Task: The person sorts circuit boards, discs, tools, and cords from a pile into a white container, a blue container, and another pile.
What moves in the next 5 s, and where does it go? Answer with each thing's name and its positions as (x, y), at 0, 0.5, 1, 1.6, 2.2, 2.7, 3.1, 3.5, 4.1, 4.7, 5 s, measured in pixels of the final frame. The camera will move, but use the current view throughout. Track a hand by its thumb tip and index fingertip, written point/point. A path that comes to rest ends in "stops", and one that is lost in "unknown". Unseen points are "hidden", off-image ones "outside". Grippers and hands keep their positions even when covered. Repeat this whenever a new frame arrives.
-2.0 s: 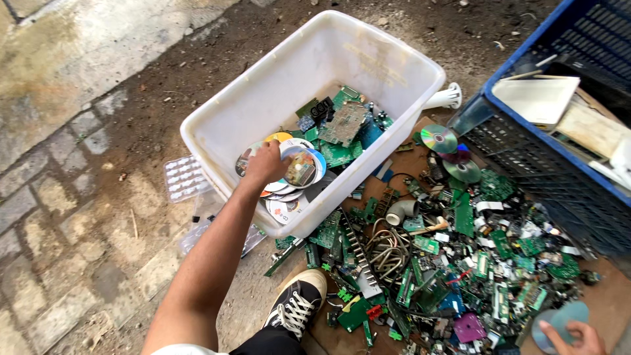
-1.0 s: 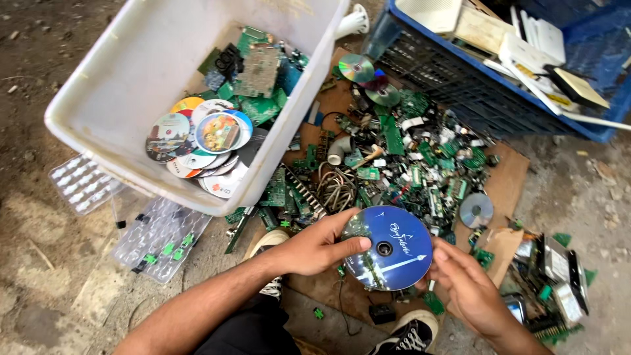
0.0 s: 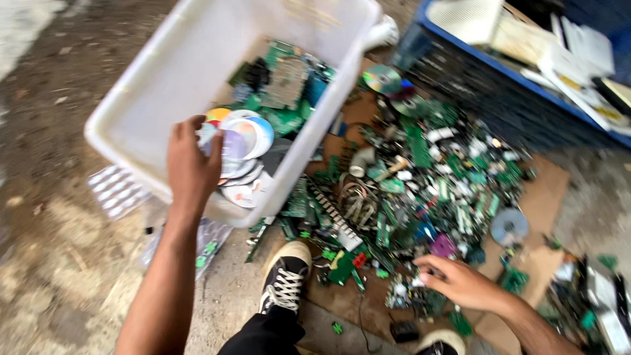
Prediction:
green circuit board with red wire: hidden hidden (419, 228) (390, 178) (293, 71) (301, 99) stops
small rounded green circuit board: hidden hidden hidden hidden hidden hidden (420, 235) (390, 245) (277, 76) (264, 41) (264, 41)
blue circuit board with display: (425, 231) (425, 231) (425, 231) (425, 231) (425, 231) (425, 231) (424, 229) (423, 228) (421, 226) (430, 218) (445, 218)
left hand: (219, 133)/(205, 117) (352, 223)/(357, 215) (392, 241)/(393, 225) (373, 190)/(367, 211) (278, 75)/(288, 88) (288, 80)/(292, 80) (410, 208)/(403, 186) (413, 245)/(391, 263) (299, 76)/(291, 97) (298, 85)/(301, 97) (344, 132)/(347, 124)
right hand: (421, 278)/(412, 263) (414, 233)/(398, 220) (428, 237)/(437, 230) (439, 219)/(444, 206) (435, 231)/(442, 219) (451, 222)/(458, 224) (458, 233)/(448, 225) (444, 231)/(427, 221) (424, 225)/(428, 218) (438, 221)/(443, 217) (467, 217)/(469, 213)

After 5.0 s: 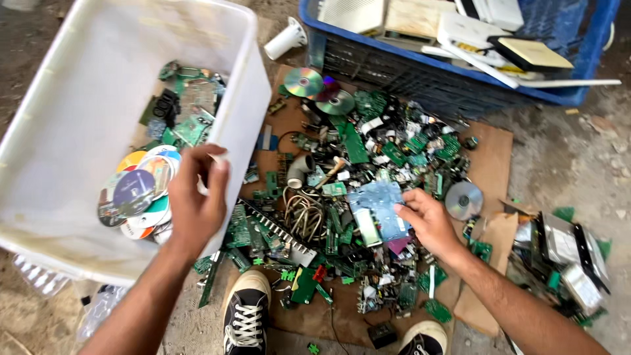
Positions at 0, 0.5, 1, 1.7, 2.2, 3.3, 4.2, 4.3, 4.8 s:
blue circuit board with display: (379, 212) (369, 277) (232, 133) (194, 122) stops
small green board with white connectors: (383, 176) (383, 176) (383, 176) (383, 176) (383, 176) (368, 186) (119, 82) (123, 76) hidden
left hand: (219, 159)/(222, 149) (346, 271)/(340, 288) (209, 139)/(216, 176) (132, 105)/(186, 120) (298, 234)/(309, 243) (316, 250)/(321, 249) (120, 78)/(151, 101) (125, 70)/(153, 95) (160, 125)/(165, 116)
right hand: (399, 206)/(402, 201) (374, 255)/(369, 257) (403, 213)/(399, 207) (400, 220)/(396, 214) (384, 211)/(389, 199) (376, 188)/(373, 187) (289, 259)/(292, 239) (289, 260)/(290, 235) (293, 247)/(291, 235)

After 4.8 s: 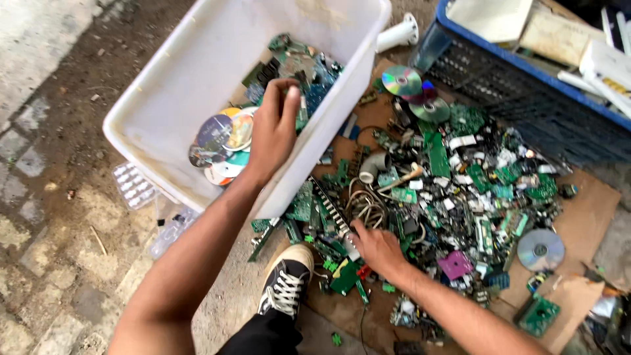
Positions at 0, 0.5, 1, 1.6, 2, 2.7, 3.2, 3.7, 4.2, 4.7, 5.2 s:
long board with row of metal connectors: (332, 213) (352, 242) (404, 265) (625, 335) outside outside outside stops
silver disc with light blue label: (540, 250) (540, 250) (540, 250) (540, 250) (540, 250) (540, 250) (535, 250) (482, 274) (414, 306) (294, 98) (265, 132)
left hand: (296, 90)/(299, 83) (375, 222)/(376, 219) (366, 265)/(362, 245) (427, 292)/(440, 260) (379, 275)/(390, 259) (400, 291)/(413, 276) (383, 297)/(387, 286) (388, 295)/(392, 283) (430, 314)/(422, 295) (279, 120)/(285, 117) (243, 113)/(238, 109)
right hand: (352, 239)/(353, 226) (355, 237)/(361, 233) (416, 274)/(423, 291) outside outside outside (517, 272)/(542, 255) (551, 263)/(551, 270) (443, 304)/(433, 310) (450, 288)/(438, 283) (407, 277)/(402, 272)

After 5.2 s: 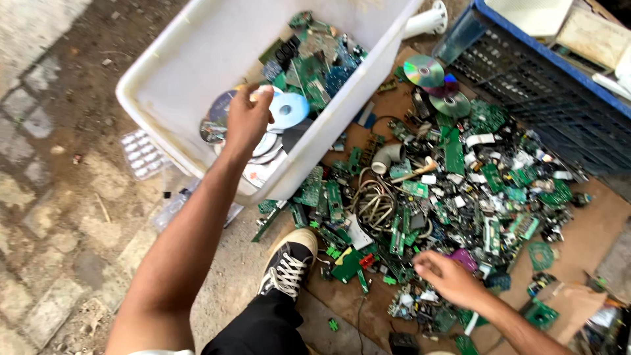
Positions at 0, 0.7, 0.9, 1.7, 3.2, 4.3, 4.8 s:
short beige cord piece: hidden (372, 194) (382, 204) (426, 256) hidden hidden hidden
short grey cord piece: hidden hidden hidden hidden (397, 212) (435, 248) outside
left hand: (269, 87)/(262, 83) (364, 169)/(368, 161) (376, 189)/(380, 184) (416, 277)/(426, 240) (384, 228)/(384, 215) (425, 247)/(409, 256) (423, 247)/(409, 246)
right hand: (417, 269)/(411, 264) (371, 212)/(374, 207) (389, 216)/(392, 210) (447, 229)/(444, 248) (526, 228)/(527, 213) (442, 271)/(445, 283) outside

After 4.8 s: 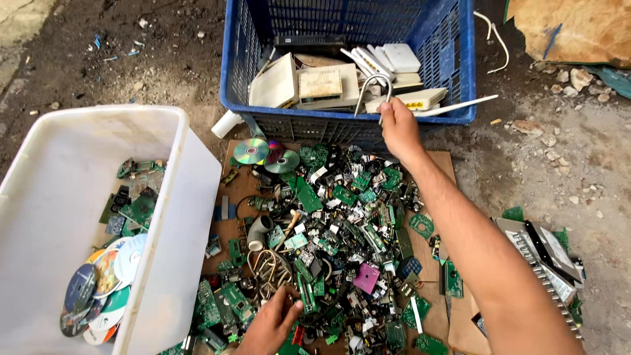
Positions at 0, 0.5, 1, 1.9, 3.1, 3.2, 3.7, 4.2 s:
short beige cord piece: hidden hidden (261, 259) (328, 279) hidden hidden hidden hidden
short beige cord piece: hidden hidden hidden hidden (266, 274) (266, 275) (310, 293) (347, 166)
left hand: (303, 299)/(300, 304) (292, 317)/(287, 304) (277, 283)/(264, 276) (315, 307)/(320, 293) (276, 304)/(274, 298) (277, 305)/(276, 297) (319, 291)/(318, 291) (313, 292)/(314, 291)
right hand: (386, 104)/(378, 115) (367, 189)/(361, 188) (357, 340)/(351, 342) (342, 292)/(340, 297) (362, 236)/(354, 216) (360, 257)/(349, 241) (326, 315)/(320, 302) (355, 184)/(346, 187)

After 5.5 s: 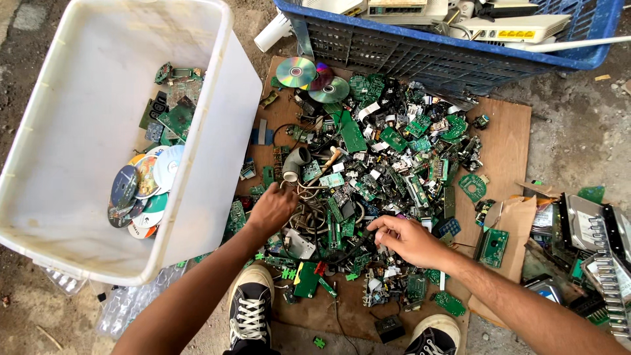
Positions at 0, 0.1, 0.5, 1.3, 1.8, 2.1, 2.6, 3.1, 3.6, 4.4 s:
short grey cord piece: hidden (287, 196) (345, 221) (460, 34) hidden hidden hidden hidden hidden hidden
grey plastic pipe elbow: (295, 163) (295, 163) (295, 163) (295, 163) (297, 155) (293, 167) (364, 212) outside (464, 14) hidden
green circuit board with yellow components: hidden hidden hidden hidden hidden hidden hidden (457, 196) (457, 196) (357, 245)
left hand: (284, 203)/(288, 205) (275, 208)/(282, 208) (320, 231)/(319, 237) (308, 217)/(304, 208) (288, 178)/(305, 156) (289, 190)/(288, 171) (364, 250)/(350, 207) (345, 255)/(339, 234) (337, 264)/(338, 248) (341, 252)/(350, 247)
right hand: (382, 237)/(370, 230) (379, 234)/(367, 229) (371, 217)/(353, 219) (485, 45)/(490, 30) (398, 185)/(389, 172) (381, 208)/(371, 199) (371, 212)/(366, 205) outside/(529, 3) (441, 204)/(456, 203) (386, 237)/(389, 252)

